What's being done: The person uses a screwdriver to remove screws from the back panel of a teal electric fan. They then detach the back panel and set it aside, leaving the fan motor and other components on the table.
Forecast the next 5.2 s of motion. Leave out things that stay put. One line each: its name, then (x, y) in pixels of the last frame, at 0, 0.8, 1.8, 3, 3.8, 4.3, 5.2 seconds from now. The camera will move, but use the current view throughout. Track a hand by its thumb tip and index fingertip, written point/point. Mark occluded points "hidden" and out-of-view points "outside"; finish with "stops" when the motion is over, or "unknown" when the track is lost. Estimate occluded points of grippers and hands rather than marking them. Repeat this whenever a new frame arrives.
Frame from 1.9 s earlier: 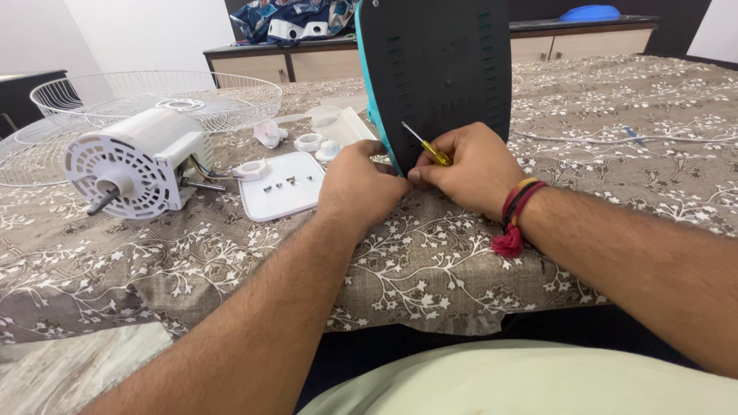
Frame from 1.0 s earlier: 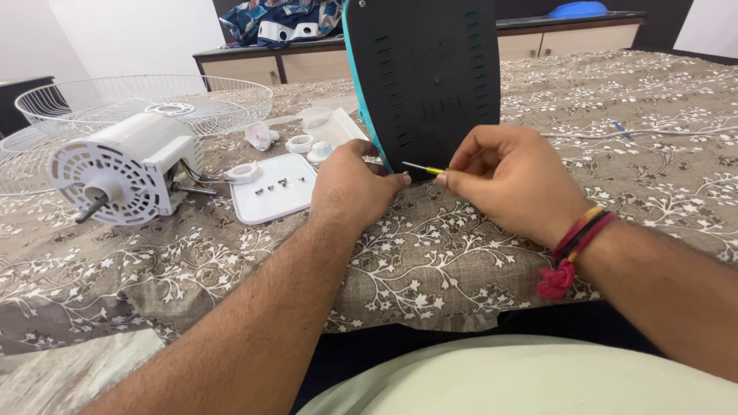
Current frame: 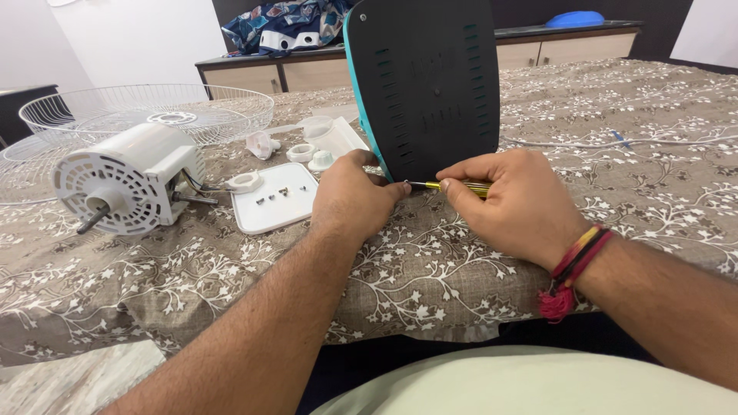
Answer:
right hand: (450, 188)/(445, 181) (448, 192)/(455, 191) (446, 192)/(450, 187) (451, 190)/(458, 186) (445, 175)/(447, 178) (443, 189)/(440, 177) (452, 190)/(463, 175)

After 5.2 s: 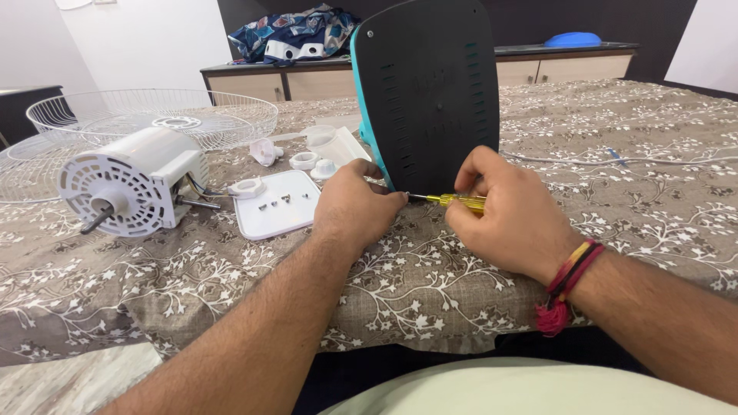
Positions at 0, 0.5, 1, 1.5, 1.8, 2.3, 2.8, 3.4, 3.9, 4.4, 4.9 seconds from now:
left hand: (400, 202)/(376, 177) (400, 201)/(375, 180) (399, 200)/(373, 180) (399, 201)/(373, 178) (400, 198)/(377, 176) (408, 181)/(381, 184) (412, 172)/(386, 167) (415, 171)/(384, 172) (413, 169)/(382, 172) (412, 170)/(382, 177) (400, 159)/(371, 169)
right hand: (453, 203)/(464, 190) (450, 183)/(464, 207) (451, 194)/(460, 202) (449, 199)/(457, 195) (449, 187)/(465, 208) (454, 207)/(462, 199) (446, 193)/(453, 199) (451, 206)/(455, 197) (447, 205)/(448, 200) (445, 209)/(461, 203) (440, 195)/(445, 186)

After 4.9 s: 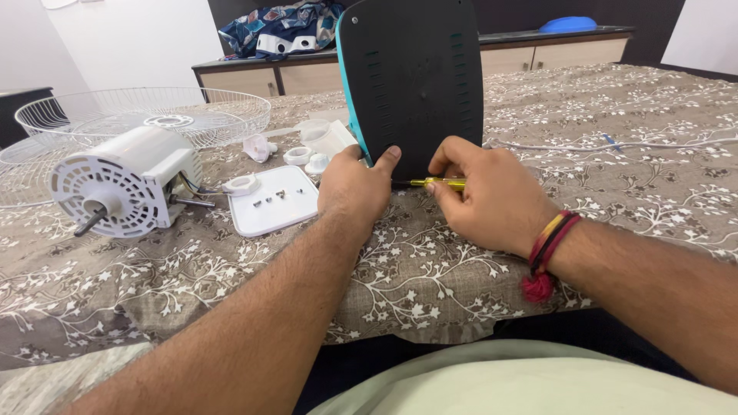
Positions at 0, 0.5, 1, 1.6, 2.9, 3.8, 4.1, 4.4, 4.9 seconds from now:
yellow screwdriver: (438, 182) (431, 188) (417, 187) (415, 191) (473, 148) (467, 161) (463, 167) stops
left hand: (394, 150)/(366, 161) (398, 153)/(372, 167) (396, 153)/(373, 171) (399, 153)/(374, 166) (393, 160)/(360, 146) (302, 157)/(307, 149) (258, 191)/(264, 181) (238, 201)/(246, 193) (258, 213)/(253, 208)
right hand: (435, 185)/(439, 175) (431, 190)/(443, 182) (424, 182)/(440, 194) (423, 192)/(433, 203) (482, 156)/(472, 169) (466, 169)/(464, 183) (461, 176)/(463, 188) stops

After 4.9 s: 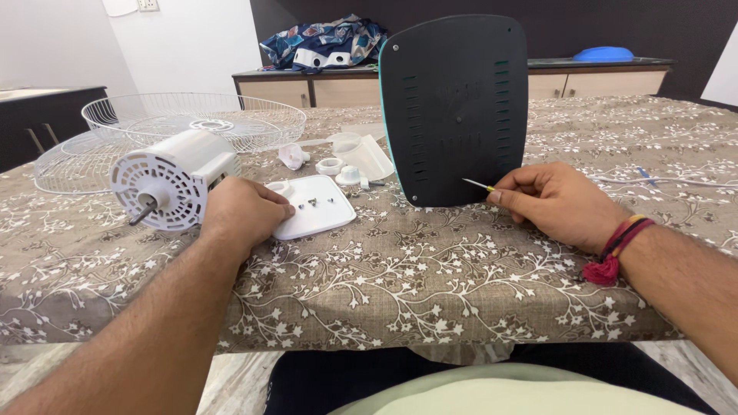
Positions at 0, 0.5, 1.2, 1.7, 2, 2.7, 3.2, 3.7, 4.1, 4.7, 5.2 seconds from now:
teal fan base with black panel: (454, 111) (454, 111) (454, 111) (454, 111) (454, 111) (454, 111) (454, 111) (454, 103) (462, 102) (506, 121) (509, 121)
yellow screwdriver: (491, 189) (488, 189) (497, 178) (497, 176) (496, 179) (497, 179) (491, 183) (544, 141) (536, 148) (495, 179) (509, 163)
small silver screw: (415, 198) (415, 198) (415, 198) (415, 198) (415, 198) hidden hidden hidden hidden hidden (467, 75)
left hand: (290, 214)/(285, 209) (295, 207)/(292, 203) (318, 207)/(305, 206) (315, 194)/(305, 194) (312, 174)/(305, 175) (486, 191)/(476, 194) (481, 195)/(471, 204) (417, 179)/(386, 159) (421, 178)/(393, 165) (460, 182)/(440, 166) (476, 157)/(449, 152)
right hand: (491, 199)/(489, 211) (490, 199)/(488, 206) (501, 190)/(497, 198) (502, 189)/(497, 197) (501, 191)/(495, 199) (487, 204)/(482, 191) (487, 197)/(478, 191) (522, 153)/(521, 149) (519, 166)/(517, 165) (493, 197)/(488, 199) (504, 180)/(498, 178)

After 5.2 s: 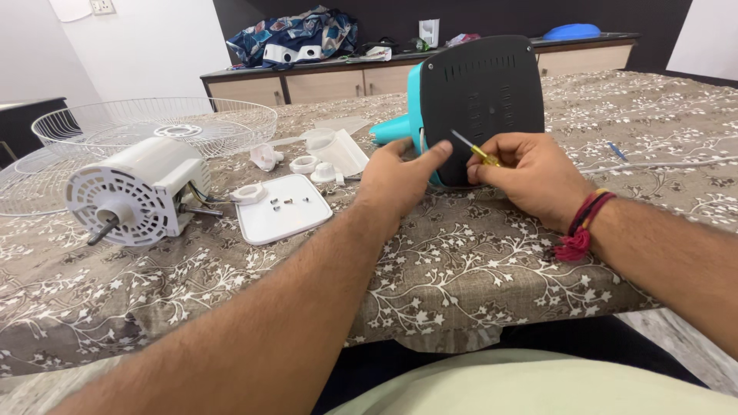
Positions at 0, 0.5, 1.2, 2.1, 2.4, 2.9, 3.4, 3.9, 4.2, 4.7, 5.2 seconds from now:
teal fan base with black panel: (475, 111) (469, 109) (467, 101) (468, 106) (468, 105) (465, 105) (464, 107) (452, 109) stops
yellow screwdriver: (479, 152) (465, 173) (451, 169) (447, 171) (445, 173) (445, 170) (445, 171) (469, 165) (469, 180) (467, 184) (465, 186)
small silver screw: (430, 66) (414, 81) (399, 76) (412, 75) (411, 75) (412, 74) (411, 73) (401, 66) stops
left hand: (445, 148)/(419, 146) (434, 171)/(421, 173) (423, 157)/(415, 165) (430, 164)/(413, 158) (432, 179)/(409, 156) (432, 173)/(408, 158) (432, 170)/(409, 157) (420, 167)/(412, 163) stops
right hand: (475, 170)/(470, 168) (464, 191)/(461, 187) (439, 187)/(445, 185) (439, 194)/(444, 188) (439, 191)/(445, 180) (435, 192)/(450, 186) (437, 195)/(444, 179) (468, 169)/(474, 159) (470, 184)/(471, 176) (466, 188)/(469, 180) (466, 183)/(467, 184)

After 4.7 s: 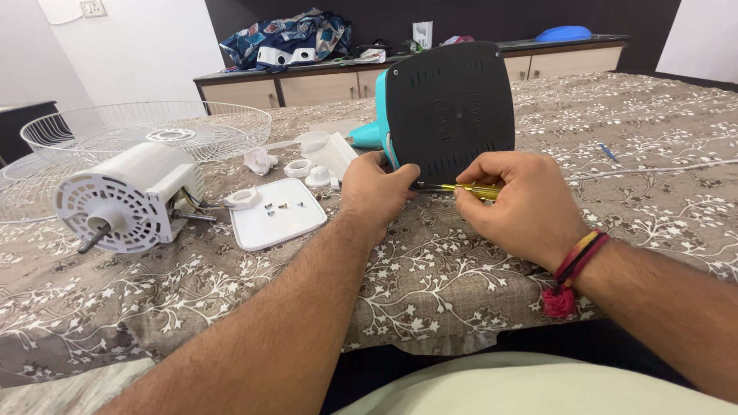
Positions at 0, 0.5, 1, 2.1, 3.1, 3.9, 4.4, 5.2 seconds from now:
right hand: (460, 193)/(463, 185) (460, 189)/(461, 190) (469, 196)/(475, 190) (453, 185)/(480, 169) (462, 169)/(481, 185) (468, 197)/(476, 198) (449, 169)/(469, 190) (445, 178)/(448, 198)

